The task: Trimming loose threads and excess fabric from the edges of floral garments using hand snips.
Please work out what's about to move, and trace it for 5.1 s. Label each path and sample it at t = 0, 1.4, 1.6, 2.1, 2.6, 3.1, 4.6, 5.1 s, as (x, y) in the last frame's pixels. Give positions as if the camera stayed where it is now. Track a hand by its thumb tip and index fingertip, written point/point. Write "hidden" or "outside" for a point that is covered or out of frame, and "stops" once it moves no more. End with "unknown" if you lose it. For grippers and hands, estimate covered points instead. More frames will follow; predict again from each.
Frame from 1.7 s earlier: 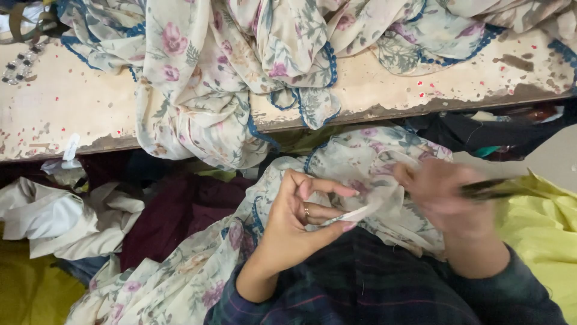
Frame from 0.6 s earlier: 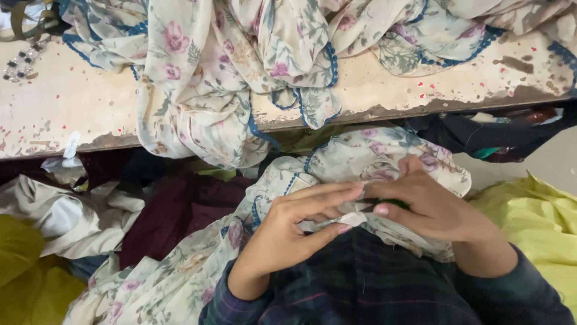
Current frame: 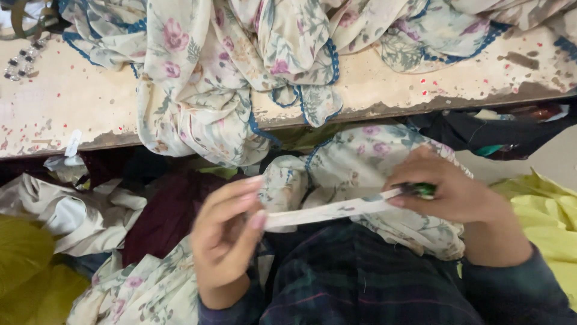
green-handled thread snips: (413, 190) (385, 187) (412, 169) (424, 180) (378, 202) (388, 204) (481, 181) (441, 180)
cream floral garment with blue trim: (347, 190) (343, 185) (342, 184) (342, 185) (343, 185) (345, 186) (335, 196) (374, 189)
left hand: (262, 216)/(254, 199) (342, 211)/(304, 205) (344, 213)/(304, 206) (354, 218)/(316, 209) (357, 222)/(324, 212) (360, 226)/(330, 213) (164, 224)/(146, 229) (377, 199)/(380, 166)
right hand: (393, 205)/(384, 190) (360, 196)/(352, 188) (383, 178)/(381, 175) (388, 189)/(397, 185) (364, 209)/(354, 193) (357, 199)/(359, 202) (463, 189)/(447, 174) (426, 185)/(414, 169)

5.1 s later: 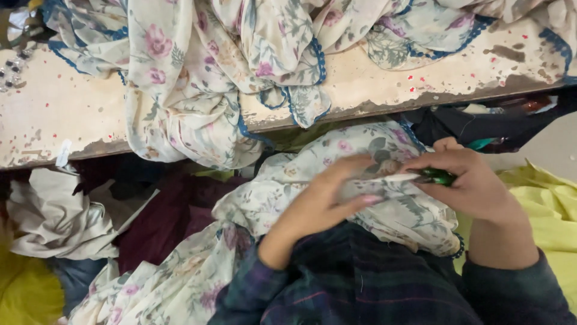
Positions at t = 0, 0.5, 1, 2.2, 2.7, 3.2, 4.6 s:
green-handled thread snips: (431, 176) (380, 171) hidden (446, 169) (376, 200) (381, 207) (444, 162)
cream floral garment with blue trim: (365, 188) (282, 172) (356, 189) (346, 184) (337, 181) (334, 183) (332, 196)
right hand: (417, 181)/(405, 166) (365, 176)/(388, 147) (521, 176)/(516, 135) (427, 178)/(416, 186) (385, 209)/(371, 185) (387, 192)/(359, 202) (426, 167)/(420, 173)

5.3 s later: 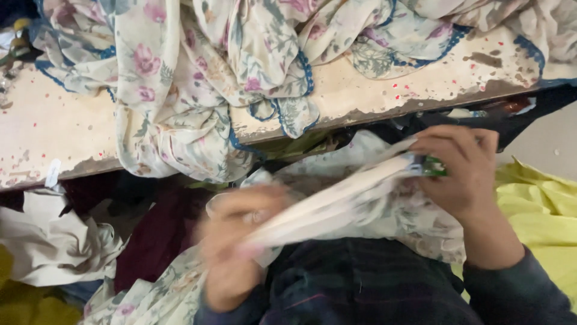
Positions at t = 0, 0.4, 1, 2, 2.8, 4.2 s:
green-handled thread snips: (426, 166) (408, 180) (377, 203) (508, 190) (480, 192) (425, 205)
cream floral garment with blue trim: (343, 200) (328, 231) (323, 225) (328, 218) (373, 201) (354, 209)
left hand: (243, 244)/(254, 230) (15, 324)/outside (251, 215)/(214, 227) (135, 223)/(110, 216) (360, 197)/(361, 201) (319, 223)/(310, 229)
right hand: (418, 155)/(417, 146) (460, 159)/(473, 145) (360, 203)/(337, 186) (479, 194)/(468, 192) (450, 195)/(442, 198) (405, 223)/(396, 216)

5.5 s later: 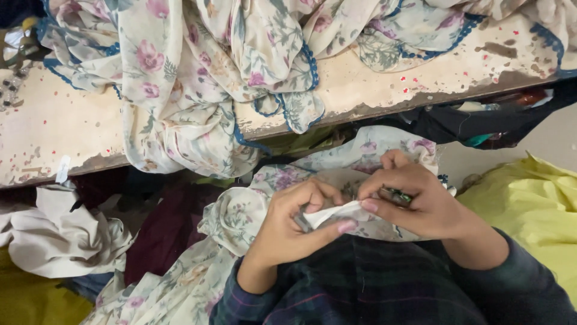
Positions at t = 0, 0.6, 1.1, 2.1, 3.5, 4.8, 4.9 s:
green-handled thread snips: (397, 196) (412, 189) (395, 181) (465, 157) (385, 223) (422, 214) (474, 202)
cream floral garment with blue trim: (347, 190) (346, 193) (355, 201) (340, 208) (343, 192) (347, 193) (348, 194)
left hand: (348, 221)/(311, 218) (351, 217)/(320, 210) (360, 221)/(359, 184) (224, 215)/(200, 197) (356, 216)/(312, 201) (356, 221)/(313, 209) (356, 223)/(312, 209)
right hand: (365, 204)/(360, 207) (373, 194)/(368, 192) (391, 197)/(371, 184) (441, 159)/(432, 156) (369, 198)/(361, 193) (406, 201)/(391, 200) (432, 201)/(428, 212)

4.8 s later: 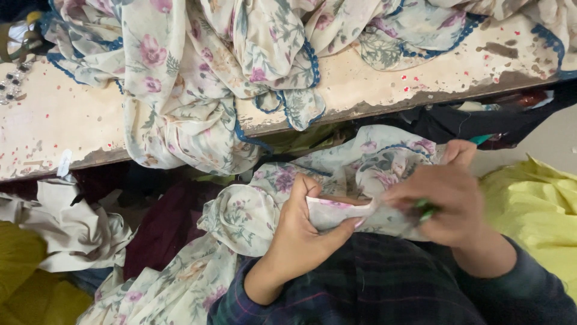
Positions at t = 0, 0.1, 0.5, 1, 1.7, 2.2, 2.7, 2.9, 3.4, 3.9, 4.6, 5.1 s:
green-handled thread snips: (421, 211) (473, 200) (412, 207) (405, 210) (397, 197) (414, 184) (456, 188) (469, 191) (466, 183) (391, 219) (402, 210) (421, 196)
cream floral garment with blue trim: (347, 190) (348, 191) (344, 189) (345, 190) (344, 191) (345, 193) (338, 204) (338, 202) (347, 198) (346, 191) (345, 191) (339, 202)
left hand: (355, 218)/(313, 204) (356, 219)/(312, 205) (356, 216)/(313, 203) (357, 216)/(321, 200) (359, 216)/(328, 208) (361, 221)/(328, 208) (276, 226)/(233, 218) (264, 224)/(229, 219) (319, 215)/(313, 224) (339, 204)/(315, 218) (340, 210)/(315, 225) (280, 199)/(284, 194)
right hand: (406, 199)/(390, 197) (431, 198)/(427, 209) (388, 214)/(386, 205) (384, 231)/(386, 188) (394, 211)/(388, 181) (396, 215)/(374, 166) (443, 198)/(430, 191) (452, 195)/(432, 188) (437, 186)/(430, 174) (374, 199)/(366, 203) (374, 209)/(370, 205) (386, 209)/(390, 208)

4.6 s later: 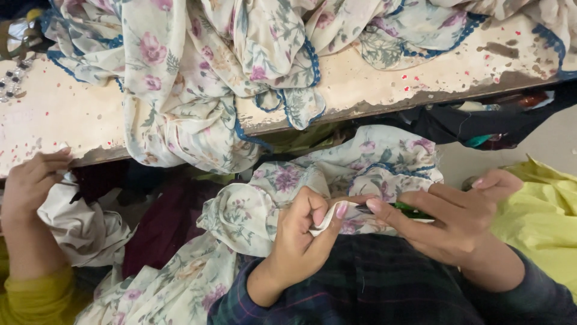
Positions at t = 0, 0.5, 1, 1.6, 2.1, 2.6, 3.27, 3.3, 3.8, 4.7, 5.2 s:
green-handled thread snips: (401, 209) (419, 195) (381, 210) (434, 190) (409, 193) (394, 215) (405, 189) (398, 192) (388, 188) (349, 187) (384, 196)
cream floral garment with blue trim: (344, 190) (338, 200) (336, 201) (351, 196) (344, 194) (341, 192) (341, 201) (340, 200) (341, 202) (334, 206) (327, 198)
left hand: (339, 208)/(314, 223) (279, 197)/(283, 193) (291, 203)/(310, 186) (348, 216)/(317, 228) (355, 211)/(326, 220) (357, 209)/(331, 216) (357, 211)/(359, 188) (357, 211)/(358, 187) (359, 215)/(354, 175) (323, 204)/(312, 152) (310, 184)/(310, 176)
right hand: (373, 207)/(369, 203) (384, 208)/(389, 207) (371, 213)/(359, 217) (391, 199)/(395, 173) (371, 192)/(369, 191) (367, 191)/(356, 197) (398, 199)/(381, 194) (392, 200)/(381, 200) (377, 206)/(352, 179) (335, 193)/(324, 162) (386, 196)/(371, 185)

